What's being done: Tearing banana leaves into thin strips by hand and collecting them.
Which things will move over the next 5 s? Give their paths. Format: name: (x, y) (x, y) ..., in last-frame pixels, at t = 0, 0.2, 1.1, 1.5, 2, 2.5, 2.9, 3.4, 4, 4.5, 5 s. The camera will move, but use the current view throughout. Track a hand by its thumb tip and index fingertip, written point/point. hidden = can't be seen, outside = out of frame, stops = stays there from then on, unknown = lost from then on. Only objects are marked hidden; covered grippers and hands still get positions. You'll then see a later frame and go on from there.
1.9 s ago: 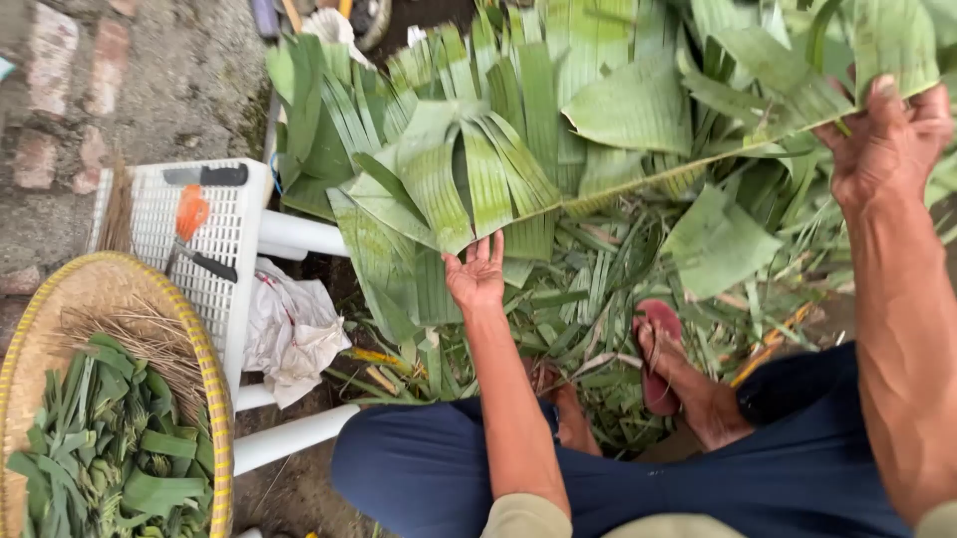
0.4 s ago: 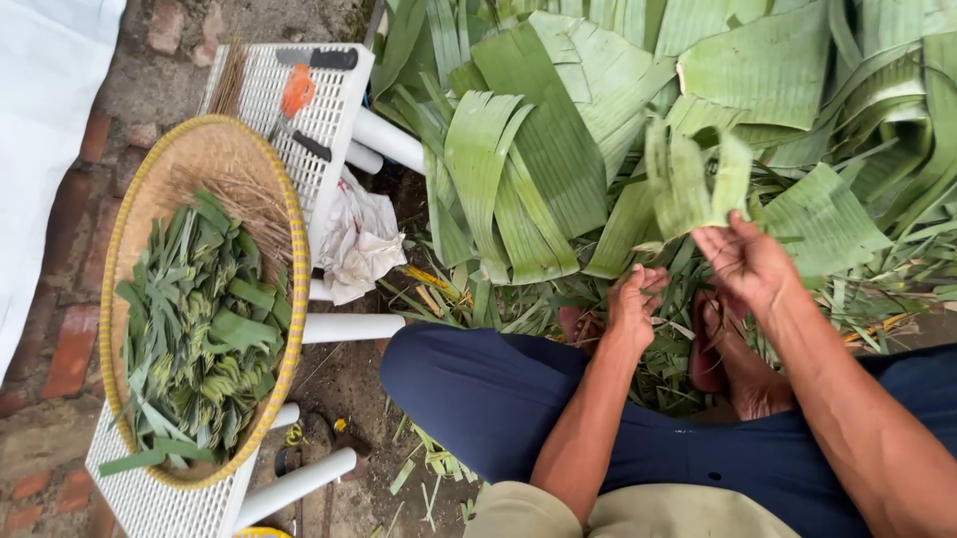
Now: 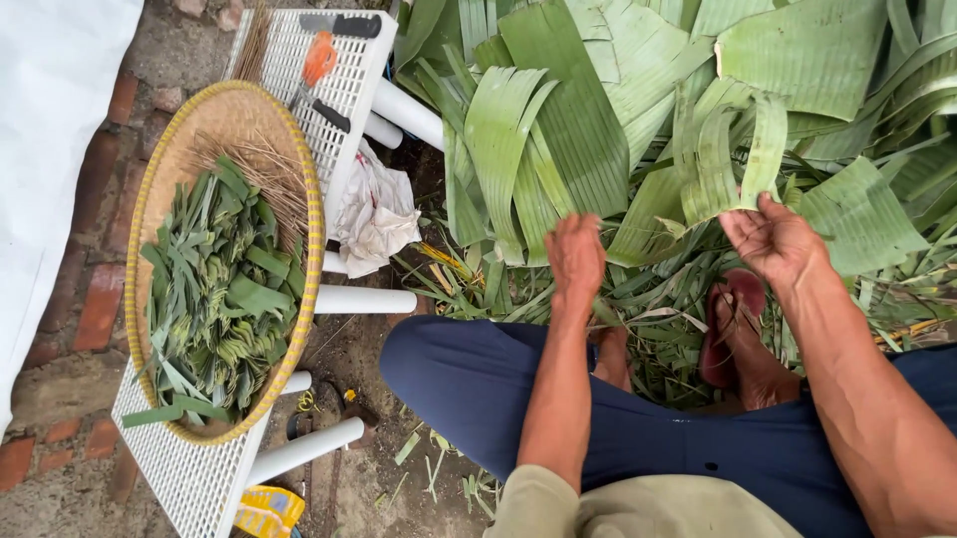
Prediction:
banana leaf section: (725, 157) (718, 171) (680, 187) (713, 202) (687, 184) (714, 212) (718, 191) (740, 183) (703, 200) (676, 199) (718, 208)
left hand: (586, 229)/(594, 224) (583, 174)/(567, 136) (640, 219)/(660, 236) (679, 240)/(700, 224) (643, 226)/(654, 232) (695, 245)/(703, 234) (667, 224)/(736, 251) (732, 264)/(727, 312) (704, 235)/(726, 233) (685, 244)/(670, 207) (707, 257)/(677, 221)
right hand: (755, 200)/(755, 199) (737, 205)/(741, 207) (696, 242)/(693, 286) (715, 252)/(746, 230) (715, 261)/(721, 233) (724, 250)/(728, 230) (735, 251)/(731, 236) (770, 221)/(780, 231) (738, 262)/(722, 243) (730, 261)/(710, 252) (737, 232)/(741, 235)

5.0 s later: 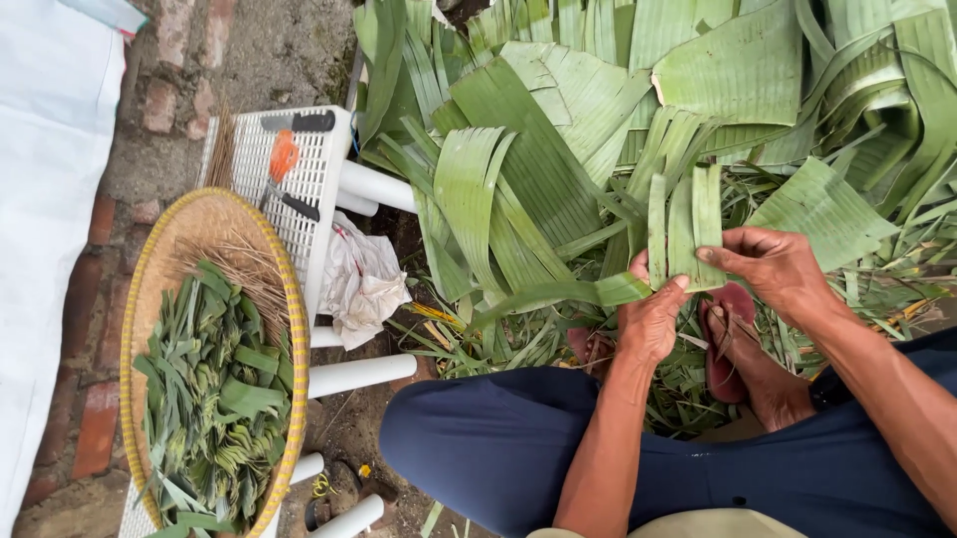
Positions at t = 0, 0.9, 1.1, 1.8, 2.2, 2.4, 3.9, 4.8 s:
bunch of thin leaf strips: hidden hidden hidden (755, 203) (741, 199) (751, 207) (717, 219) (732, 213)
left hand: (684, 280)/(649, 248) (673, 272)/(663, 249) (671, 268)/(664, 249) (683, 275)/(662, 267) (668, 267)/(672, 277) (671, 274)/(669, 273) (676, 271)/(658, 268) (688, 274)/(683, 270)
right hand: (705, 254)/(710, 256) (719, 237)/(727, 239) (724, 236)/(746, 242) (712, 231)/(712, 244) (687, 257)/(734, 249) (694, 246)/(720, 241) (686, 263)/(720, 287) (699, 250)/(712, 264)

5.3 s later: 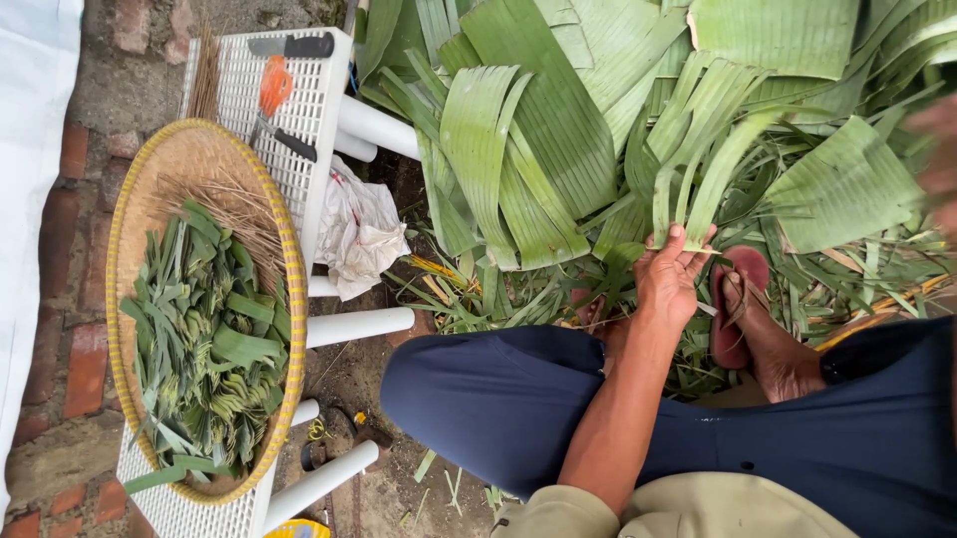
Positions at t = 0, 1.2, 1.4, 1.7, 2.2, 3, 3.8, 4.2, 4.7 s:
banana leaf section: (700, 182) (711, 191) (707, 201) (724, 204) (701, 231) (657, 224) stops
bunch of thin leaf strips: hidden (803, 169) (786, 177) (795, 174) (791, 180) (846, 173) (802, 180) (811, 176) (802, 179)
left hand: (685, 226)/(674, 230) (709, 235)/(724, 238) (717, 238)/(732, 239) (728, 240)/(726, 228) (664, 236)/(680, 209) (688, 232)/(675, 224) (673, 228)/(661, 212) (672, 228)/(655, 210) (675, 230)/(653, 204)
right hand: (892, 103)/(869, 147) (789, 193)/(787, 179) (747, 194)/(759, 212) (732, 210)/(769, 228) (737, 210)/(773, 225) (839, 145)/(799, 165) (797, 158)/(754, 185) (776, 174)/(756, 184) (766, 175)/(746, 197)

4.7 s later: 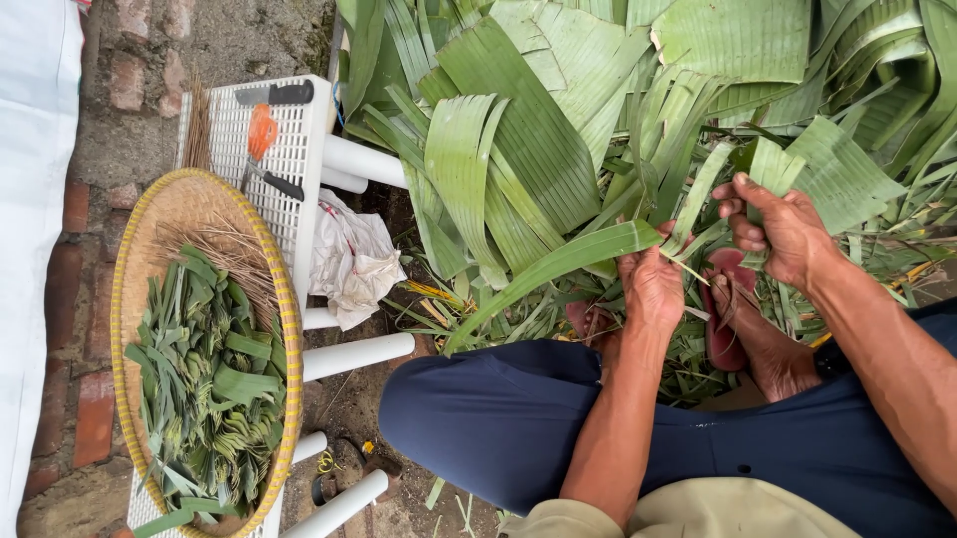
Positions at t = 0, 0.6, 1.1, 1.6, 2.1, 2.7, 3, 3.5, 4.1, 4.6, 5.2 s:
banana leaf section: (640, 235) (634, 228) (637, 228) (641, 235) (660, 242) (657, 221) (658, 217) (650, 224) (622, 205) (675, 190) (699, 188)
bunch of thin leaf strips: (769, 179) (754, 192) (751, 187) (758, 178) (757, 170) (776, 173) (776, 173) (787, 183) (859, 142) (732, 189) (766, 177)
left hand: (656, 236)/(633, 213) (653, 237)/(635, 217) (652, 233)/(639, 219) (662, 232)/(647, 217) (675, 235)/(671, 230) (650, 232)/(657, 219) (659, 230)/(663, 220) (654, 234)/(664, 240) (658, 245)/(661, 251) (688, 253)/(684, 273) (673, 227)/(683, 223)
right hand: (734, 178)/(718, 201) (727, 186)/(708, 199) (715, 204)/(699, 208) (715, 198)/(704, 209) (699, 207)/(719, 220) (702, 197)/(751, 226) (704, 196)/(735, 217) (715, 189)/(730, 203) (817, 147)/(828, 155) (691, 224)/(705, 232) (711, 209)/(768, 216)

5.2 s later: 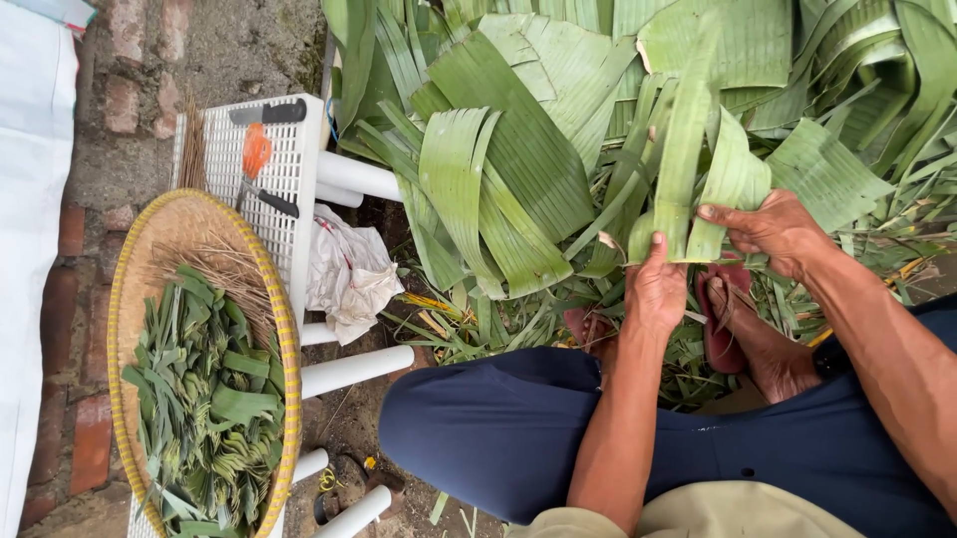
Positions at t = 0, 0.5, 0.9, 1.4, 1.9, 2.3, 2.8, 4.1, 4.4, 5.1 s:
banana leaf section: (688, 194) (676, 202) (666, 197) (666, 200) (676, 196) (689, 193) (684, 192) (681, 192) (686, 194) (660, 192)
bunch of thin leaf strips: (752, 182) (766, 158) (842, 152) (785, 157) (788, 153) (821, 129) (813, 131) (813, 133) (819, 133) (763, 112)
left hand: (664, 233)/(674, 230) (690, 251)/(680, 252) (683, 246)/(672, 248) (679, 245)/(669, 246) (682, 246)/(669, 251) (683, 249)/(675, 250) (681, 247)/(672, 248) (677, 245)/(647, 254) (682, 247)/(653, 267) (671, 263)/(653, 244)
right hand: (700, 215)/(756, 221) (736, 168)/(737, 194) (795, 136)/(787, 183) (717, 193)/(720, 213) (716, 201)/(727, 191) (738, 179)/(754, 169) (735, 178)/(750, 170) (735, 176)/(741, 167) (737, 178)/(746, 169) (703, 175)/(709, 159)

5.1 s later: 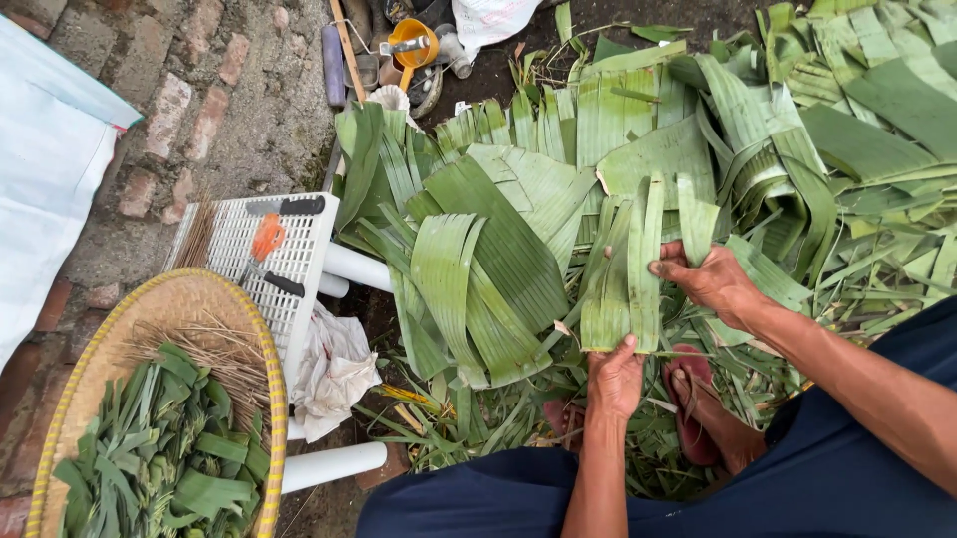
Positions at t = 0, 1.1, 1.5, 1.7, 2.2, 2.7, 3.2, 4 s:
banana leaf section: (624, 284) (625, 288) (641, 277) (649, 257) (646, 256) (666, 308) (638, 261) (619, 282)
bunch of thin leaf strips: (695, 221) (714, 206) (708, 214) (701, 213) (707, 228) (743, 238) (679, 267) (677, 260)
left hand: (637, 348)/(620, 332) (640, 343)/(634, 353) (664, 351)/(671, 361) (645, 318)/(638, 314) (651, 284)/(642, 275) (633, 289)/(631, 283) (647, 253)/(638, 244) (629, 313)/(627, 321)
right hand: (657, 267)/(660, 255) (661, 244)/(671, 234) (661, 252)/(671, 250) (659, 267)/(679, 275) (666, 273)/(678, 282) (716, 257)/(714, 268) (657, 306)/(684, 316) (655, 300)/(676, 302)

